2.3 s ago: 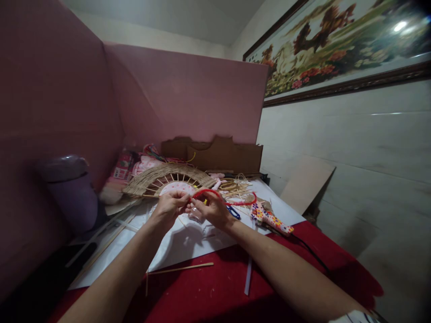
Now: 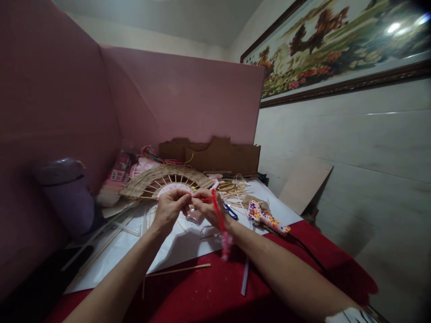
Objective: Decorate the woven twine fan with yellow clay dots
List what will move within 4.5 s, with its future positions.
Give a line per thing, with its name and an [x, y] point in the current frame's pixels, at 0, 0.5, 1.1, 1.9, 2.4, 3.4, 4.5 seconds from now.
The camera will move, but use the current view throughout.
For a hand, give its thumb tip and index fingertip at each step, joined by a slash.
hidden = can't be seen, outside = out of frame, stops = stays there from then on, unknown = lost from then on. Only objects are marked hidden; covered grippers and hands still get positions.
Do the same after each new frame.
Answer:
red fuzzy craft strand: [217, 208] [231, 180] [225, 167] [226, 169] [222, 173] [194, 170] hidden
right hand: [192, 199]/[189, 203] [195, 195]/[196, 199] [198, 196]/[198, 200] [195, 198]/[196, 202] [197, 195]/[198, 201] [191, 196]/[197, 198] [198, 197]/[192, 196]

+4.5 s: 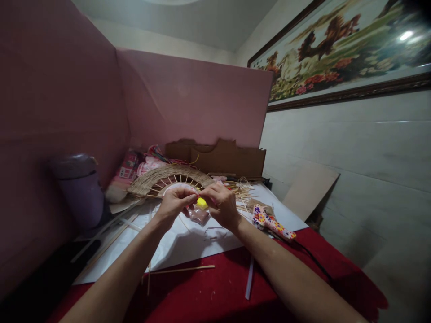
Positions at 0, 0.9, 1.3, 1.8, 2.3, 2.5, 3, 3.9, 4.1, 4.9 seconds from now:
red fuzzy craft strand: hidden [227, 189] hidden hidden hidden hidden hidden [201, 185] [195, 185] [192, 173]
blue thread snips: [234, 213] [234, 213] [234, 213] [234, 213] [234, 213] [234, 213] [234, 213] [234, 213] [234, 213] [221, 206]
left hand: [201, 196]/[198, 199] [198, 202]/[195, 200] [200, 192]/[200, 190] [204, 196]/[201, 193] [204, 196]/[202, 194] [204, 197]/[200, 196] [202, 196]/[199, 197] [181, 188]/[179, 188] [176, 186]/[175, 185] [172, 176]/[171, 176]
right hand: [204, 197]/[198, 196] [201, 199]/[194, 201] [203, 196]/[199, 196] [203, 198]/[199, 198] [203, 199]/[198, 199] [203, 200]/[197, 200] [202, 201]/[197, 200] [240, 164]/[237, 169] [245, 198]/[243, 203] [218, 215]/[223, 204]

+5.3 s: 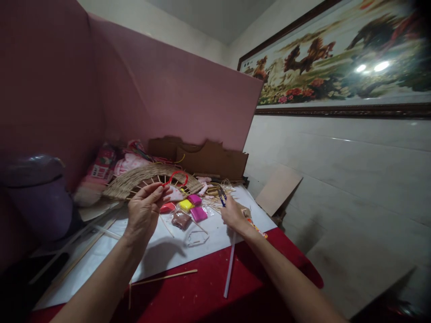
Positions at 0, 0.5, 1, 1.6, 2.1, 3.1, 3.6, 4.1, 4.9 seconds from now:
red fuzzy craft strand: [178, 175] [191, 192] [191, 189] [192, 188] [188, 188] [190, 189] [191, 192] [200, 194] [200, 194]
blue thread snips: [222, 196] [200, 212] [202, 209] [210, 225] stops
gold-handled scissors: [212, 190] [212, 190] [212, 190] [212, 190] [214, 199] [222, 230] [202, 220] [203, 221] [213, 215]
left hand: [165, 189]/[162, 185] [182, 201]/[179, 198] [179, 200]/[179, 196] [177, 199]/[176, 196] [173, 199]/[172, 196] [176, 200]/[176, 197] [182, 199]/[180, 199] [186, 202]/[183, 202] [185, 202]/[183, 202]
right hand: [224, 209]/[221, 200] [206, 211]/[199, 227] [201, 213]/[203, 222] [217, 188]/[213, 189] unknown

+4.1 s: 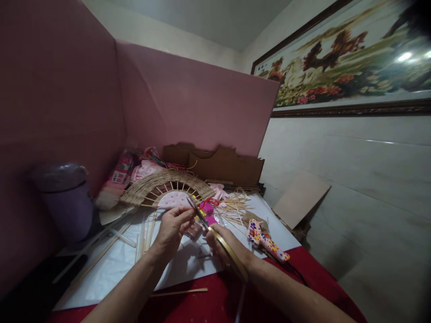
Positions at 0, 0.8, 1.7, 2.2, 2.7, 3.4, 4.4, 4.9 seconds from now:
gold-handled scissors: [214, 233] [225, 228] [222, 208] [220, 201] [227, 207] stops
left hand: [197, 211]/[194, 210] [196, 212]/[194, 210] [197, 212]/[196, 209] [201, 215]/[198, 213] [203, 213]/[202, 224] [206, 215]/[205, 227] [203, 211]/[201, 220] [235, 223]/[228, 226]
right hand: [205, 232]/[210, 241] [216, 226]/[219, 233] unknown

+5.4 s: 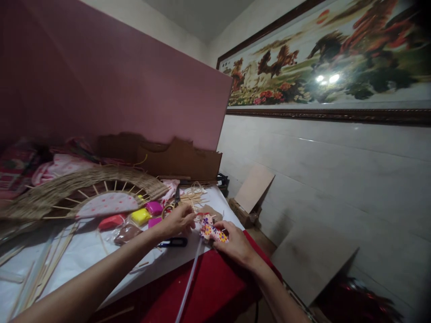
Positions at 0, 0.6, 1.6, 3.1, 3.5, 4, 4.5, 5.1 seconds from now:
floral hot glue gun: [213, 232] [219, 228] [228, 235] stops
small brown cardboard scrap: [209, 214] [209, 214] [209, 226] [210, 228] [209, 229] [210, 230] [208, 228] [207, 227]
left hand: [200, 213]/[194, 217] [195, 220]/[192, 225] [205, 212]/[208, 215] [212, 215]/[210, 219] [212, 216]/[210, 220] [211, 217]/[210, 222] [212, 205]/[211, 209] [212, 205]/[212, 208]
right hand: [216, 242]/[213, 229] [226, 232]/[226, 223] [231, 244]/[226, 232] stops

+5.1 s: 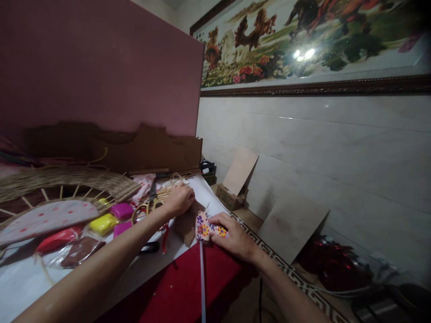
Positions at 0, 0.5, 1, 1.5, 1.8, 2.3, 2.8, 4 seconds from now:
left hand: [193, 198]/[192, 201] [193, 199]/[193, 202] [190, 199]/[191, 201] [194, 202]/[194, 205] [191, 201]/[191, 203] [184, 206]/[187, 206] [179, 220]/[179, 213] [181, 224]/[180, 227]
right hand: [214, 236]/[207, 225] [214, 236]/[207, 226] [213, 236]/[207, 225] [214, 236]/[207, 226] [213, 235]/[207, 225] [213, 237]/[207, 223] [195, 211]/[192, 213] [190, 206]/[188, 208]

